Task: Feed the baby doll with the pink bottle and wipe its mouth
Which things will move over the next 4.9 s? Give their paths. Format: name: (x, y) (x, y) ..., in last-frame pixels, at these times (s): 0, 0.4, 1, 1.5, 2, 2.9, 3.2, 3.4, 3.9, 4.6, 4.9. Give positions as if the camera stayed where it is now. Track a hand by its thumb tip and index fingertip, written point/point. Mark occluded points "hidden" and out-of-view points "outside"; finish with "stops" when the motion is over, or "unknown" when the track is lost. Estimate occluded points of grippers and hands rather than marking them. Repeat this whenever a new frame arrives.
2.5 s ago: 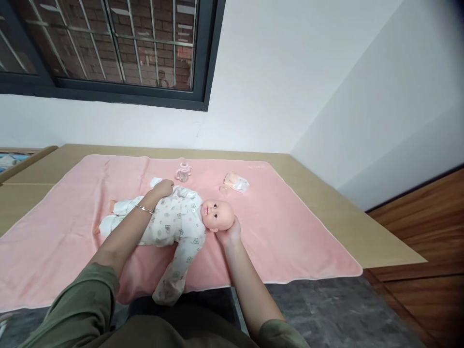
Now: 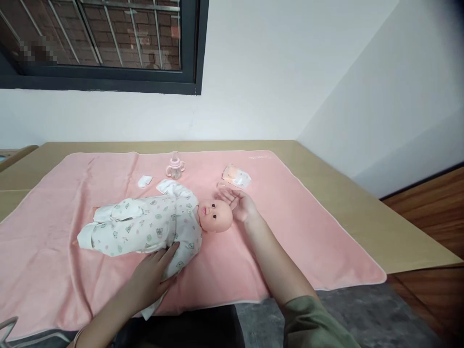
left hand: (165, 272)/(179, 243) (166, 274)/(178, 248) (162, 210)/(165, 210) (161, 214)/(165, 211) stops
right hand: (229, 193)/(228, 190) (237, 194)/(232, 187) (218, 197)/(210, 202) (225, 203)/(208, 200) (224, 211)/(211, 201) (224, 203)/(209, 202) (222, 198)/(208, 201) (219, 196)/(208, 202) (217, 203)/(211, 200) (221, 206)/(215, 202) (221, 206)/(214, 203)

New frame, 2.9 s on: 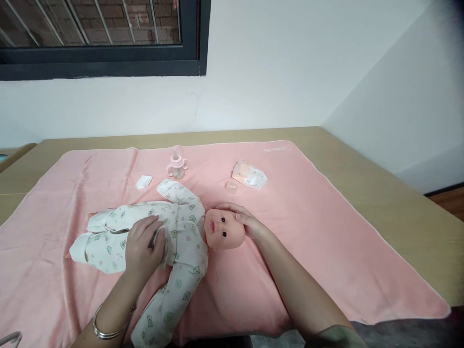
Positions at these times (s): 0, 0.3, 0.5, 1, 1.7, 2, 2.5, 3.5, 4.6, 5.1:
right hand: (234, 215)/(216, 209) (231, 207)/(214, 208) (228, 204)/(214, 208) (225, 209)/(218, 205) (230, 213)/(222, 209) stops

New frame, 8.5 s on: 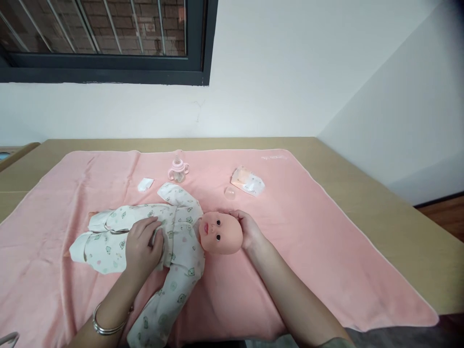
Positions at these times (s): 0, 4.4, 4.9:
baby doll in white printed onesie: (162, 236) (170, 245) (168, 244)
pink baby bottle: (178, 168) (192, 164) (183, 217)
left hand: (158, 228)/(163, 225) (196, 178)/(188, 157) (173, 222)/(191, 206)
right hand: (226, 214)/(220, 212) (192, 255)/(194, 243) unknown

